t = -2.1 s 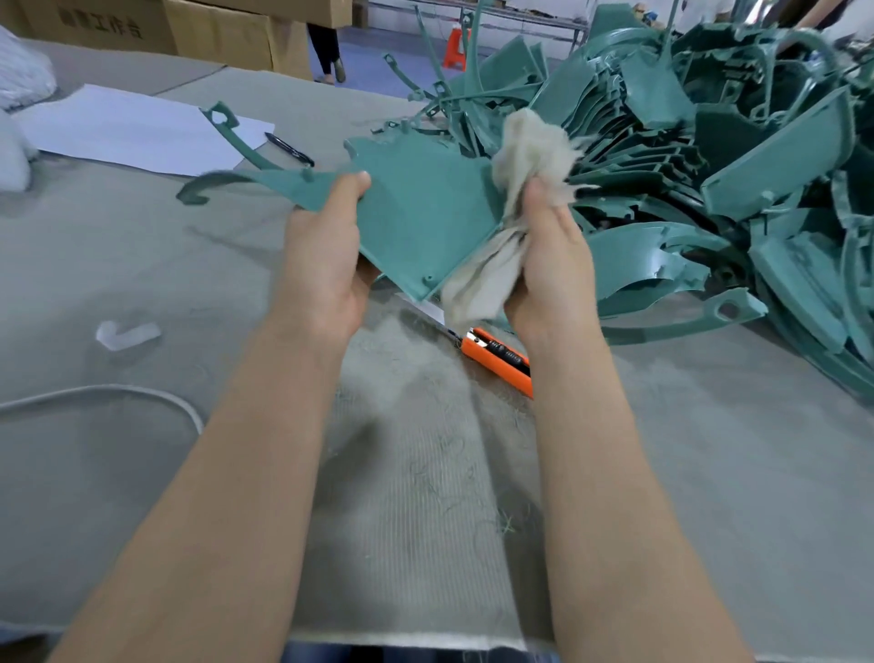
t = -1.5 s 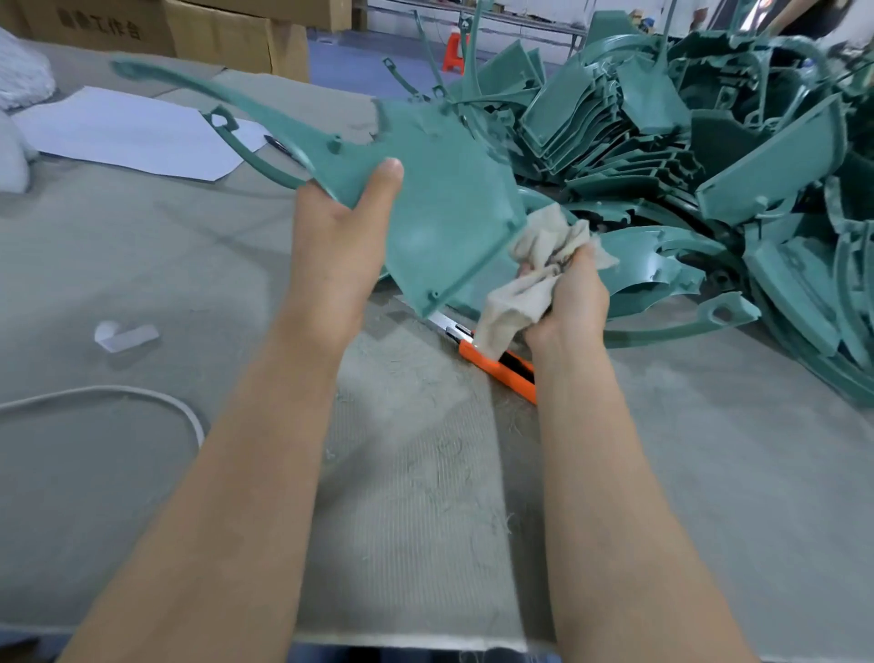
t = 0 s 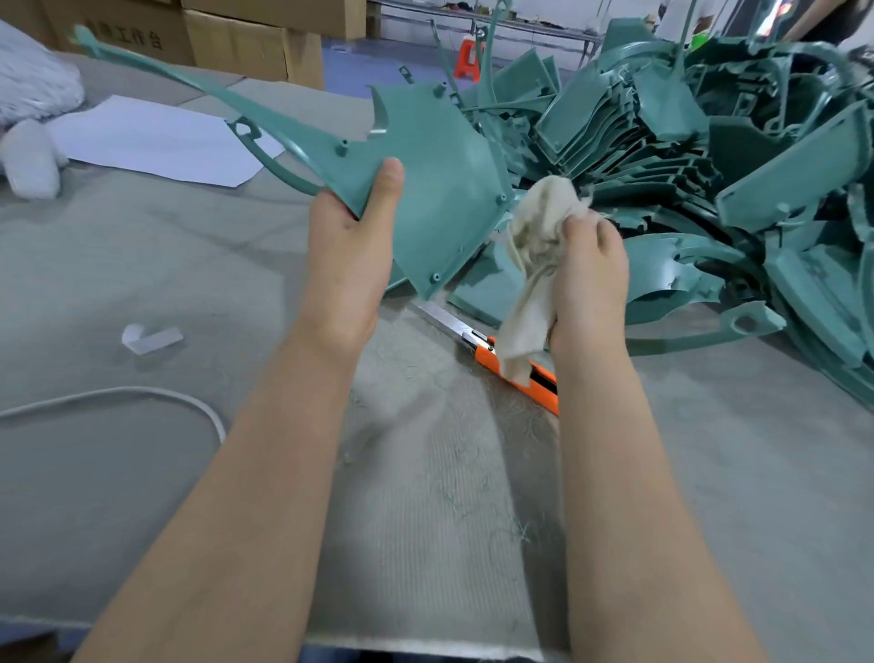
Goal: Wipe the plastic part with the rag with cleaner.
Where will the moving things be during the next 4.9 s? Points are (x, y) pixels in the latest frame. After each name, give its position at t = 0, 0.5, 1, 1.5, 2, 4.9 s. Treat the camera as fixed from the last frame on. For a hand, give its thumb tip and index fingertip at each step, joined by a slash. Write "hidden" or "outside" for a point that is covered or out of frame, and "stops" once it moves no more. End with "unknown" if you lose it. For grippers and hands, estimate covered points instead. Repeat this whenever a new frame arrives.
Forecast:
green plastic part with curved arm: (430, 185) (430, 144) (428, 174) (426, 169) (426, 179) (401, 196)
off-white rag: (535, 267) (528, 311) (541, 270) (486, 216) (451, 228) (459, 297)
left hand: (393, 162)/(408, 162) (417, 156)/(434, 159) (419, 176)/(430, 185) (436, 186)/(458, 187) (398, 167)/(440, 161) (329, 162)/(391, 150)
right hand: (574, 224)/(556, 226) (504, 246)/(506, 279) (574, 202)/(531, 205) (510, 158)/(500, 151) (456, 197)/(474, 156) (504, 236)/(489, 227)

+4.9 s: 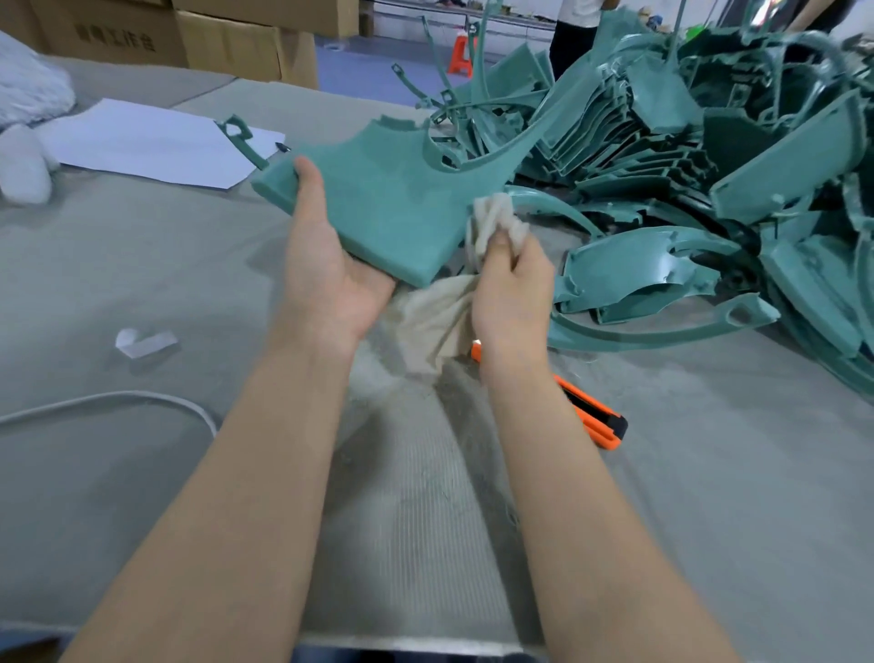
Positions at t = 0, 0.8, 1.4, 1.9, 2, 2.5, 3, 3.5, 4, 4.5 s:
green plastic part with curved arm: (393, 194) (437, 232) (400, 220) (424, 263) (410, 254) (371, 238) (357, 237) (355, 216) (439, 193) (480, 181)
off-white rag: (453, 294) (549, 294) (539, 283) (571, 278) (572, 279) (550, 294) (544, 295) (567, 274) (455, 331) (515, 271)
left hand: (319, 161)/(381, 148) (403, 245)/(423, 220) (392, 239)/(400, 206) (405, 281)/(429, 257) (393, 273)/(414, 247) (356, 232)/(355, 217) (339, 226)/(333, 212) (347, 210)/(340, 192) (442, 210)/(448, 188) (476, 216)/(489, 192)
right hand: (497, 232)/(482, 223) (608, 228)/(597, 230) (605, 226)/(590, 226) (649, 240)/(639, 238) (654, 233)/(650, 227) (617, 211)/(624, 198) (597, 212)/(591, 211) (705, 203)/(678, 204) (508, 208)/(512, 205) (623, 156)/(609, 138)

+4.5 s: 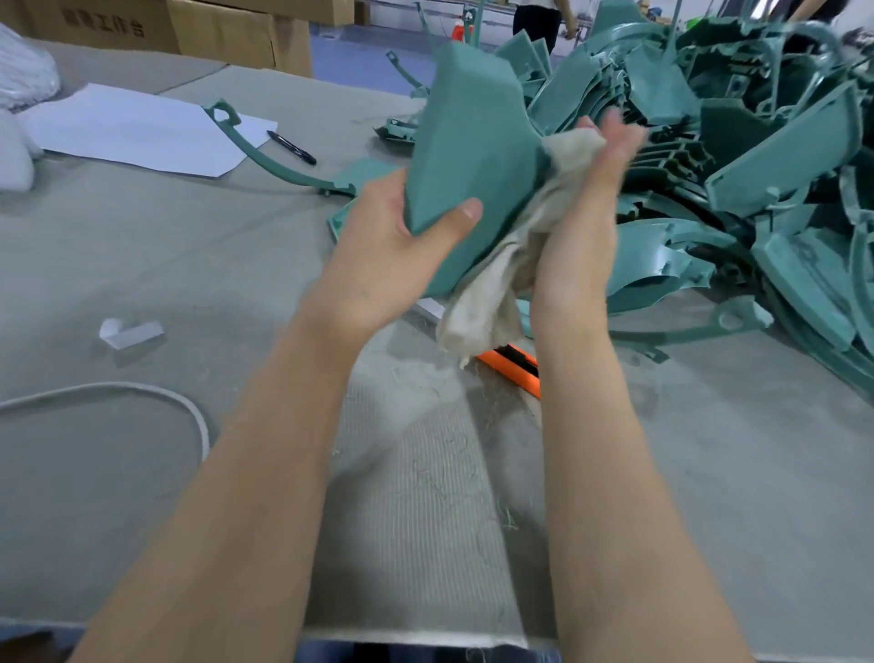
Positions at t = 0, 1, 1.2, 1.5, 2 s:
green plastic part with curved arm: (471, 164) (461, 140) (397, 139) (380, 147) (291, 149)
off-white rag: (508, 260) (471, 289) (511, 247) (450, 303) (452, 281)
left hand: (468, 201)/(481, 176) (454, 172)/(460, 167) (388, 137)/(385, 116) (364, 144)/(368, 123) (278, 133)/(273, 115)
right hand: (618, 140)/(604, 123) (539, 169)/(524, 164) (566, 168)/(531, 184) (453, 212)/(456, 233) (481, 202)/(463, 208)

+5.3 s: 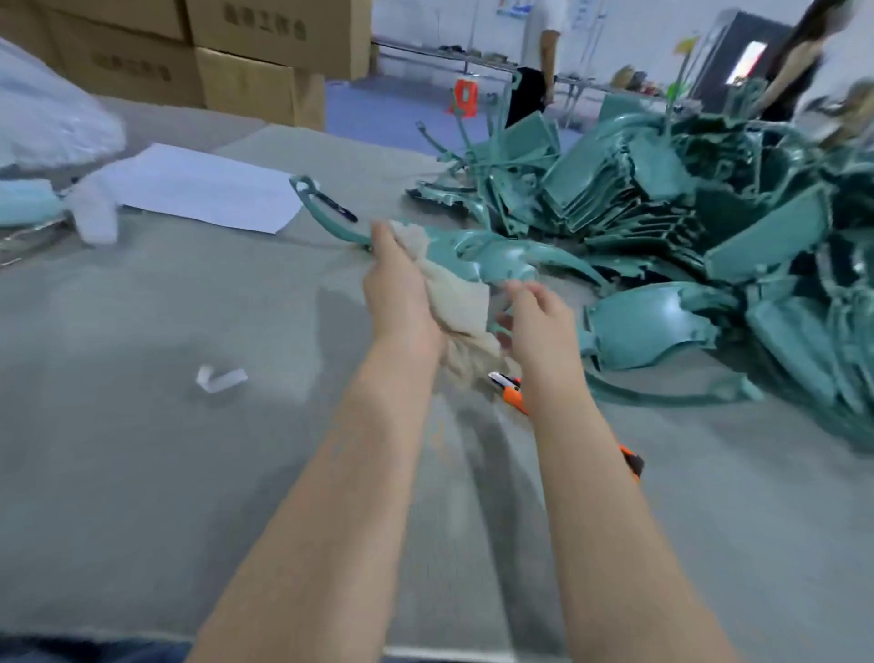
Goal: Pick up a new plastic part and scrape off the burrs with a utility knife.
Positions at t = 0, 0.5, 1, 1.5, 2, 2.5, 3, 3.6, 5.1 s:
off-white rag: (457, 303) (412, 389) (417, 390) (425, 341) (431, 330) (434, 339) (437, 351) (437, 357) (414, 365)
green plastic part with curved arm: (445, 253) (431, 279) (429, 253) (433, 215) (431, 198) (446, 212) (456, 250) (433, 281) (486, 265)
orange utility knife: (515, 396) (515, 396) (515, 396) (515, 396) (515, 396) (515, 396) (515, 396) (515, 396) (534, 336)
left hand: (397, 225)/(430, 242) (419, 322)/(393, 288) (440, 302)/(428, 280) (427, 250)/(429, 245) (406, 241)/(411, 261) (424, 244)/(418, 276) (448, 257)/(448, 269) (431, 262)/(460, 297) (461, 266)/(460, 295)
right hand: (508, 282)/(493, 284) (456, 286)/(442, 285) (461, 258)/(437, 246) (509, 283)/(493, 290) (461, 292)/(434, 296) (465, 307)/(439, 306) (505, 281)/(504, 273) (464, 291)/(454, 286) (528, 288)/(552, 295)

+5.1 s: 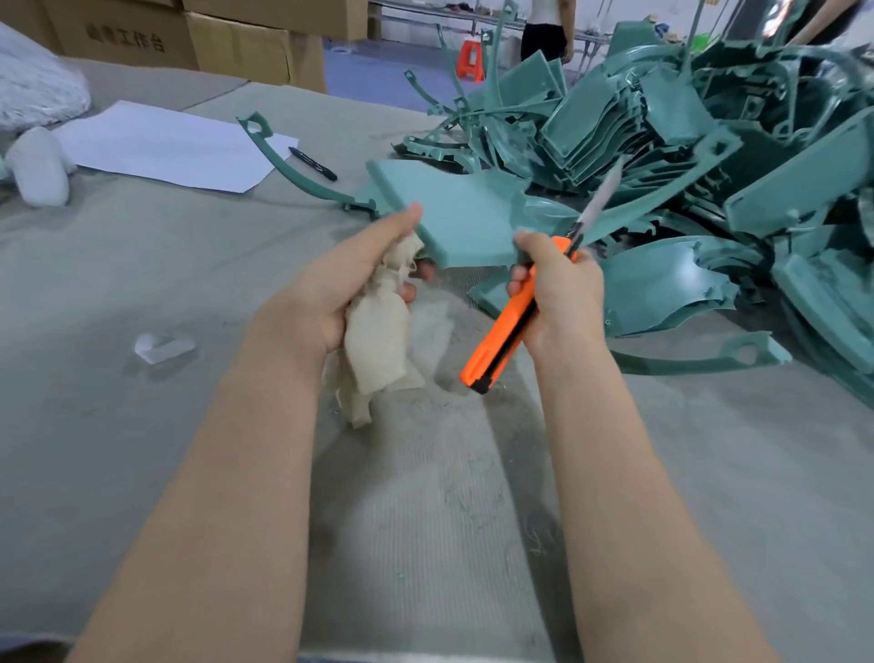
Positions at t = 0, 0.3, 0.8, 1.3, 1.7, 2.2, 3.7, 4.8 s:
off-white rag: (378, 331) (417, 344) stops
green plastic part with curved arm: (457, 212) (457, 201) (421, 231) (409, 248) (405, 249) (409, 252) (410, 231) (403, 203)
orange utility knife: (526, 301) (532, 297) (551, 282) (612, 249) (605, 249) (611, 248) (512, 233) (472, 266)
left hand: (426, 212)/(429, 248) (381, 194)/(401, 214) (354, 242)/(365, 242) (349, 242)/(356, 246) (346, 245)/(353, 246) (349, 249)/(354, 249) (354, 239)/(369, 234) (371, 224)/(386, 216)
right hand: (511, 240)/(539, 247) (517, 228)/(539, 238) (553, 219)/(569, 214) (651, 182)/(615, 227) (635, 179)/(609, 243) (647, 177)/(616, 243) (508, 200)/(516, 264) (460, 200)/(449, 246)

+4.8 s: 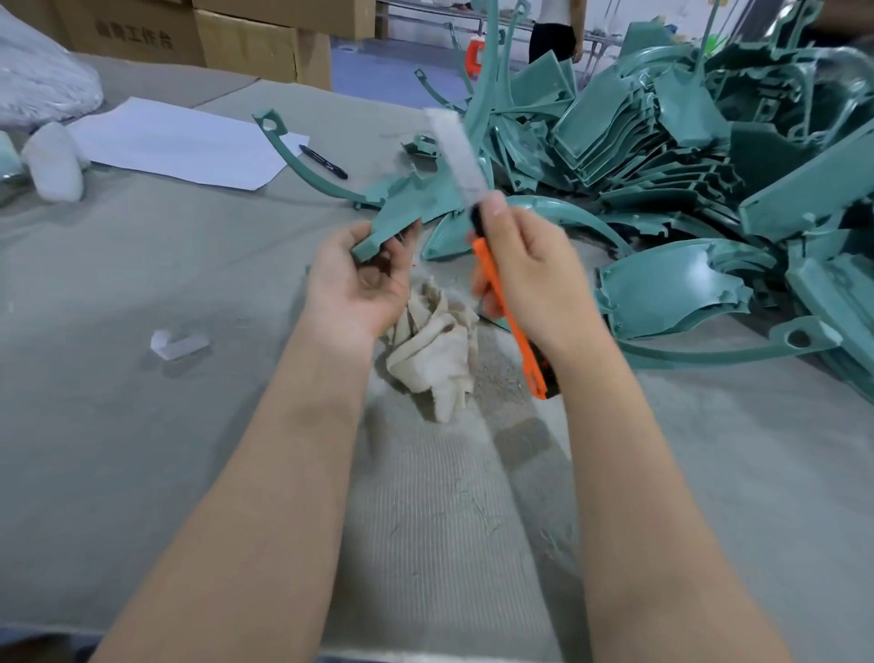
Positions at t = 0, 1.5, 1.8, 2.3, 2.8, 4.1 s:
green plastic part with curved arm: (421, 202) (428, 196) (429, 193) (413, 189) (393, 178) (460, 259)
orange utility knife: (494, 267) (439, 287) (436, 292) (517, 278) (511, 274) (580, 276)
left hand: (388, 223)/(404, 216) (409, 219)/(426, 203) (411, 225)/(421, 214) (420, 197)/(433, 195) (405, 189)/(408, 182) (425, 211)/(454, 237)
right hand: (481, 200)/(467, 246) (415, 241)/(434, 303) (407, 256)/(433, 313) (468, 225)/(468, 251) (461, 269)/(468, 281) (534, 248)/(531, 239)

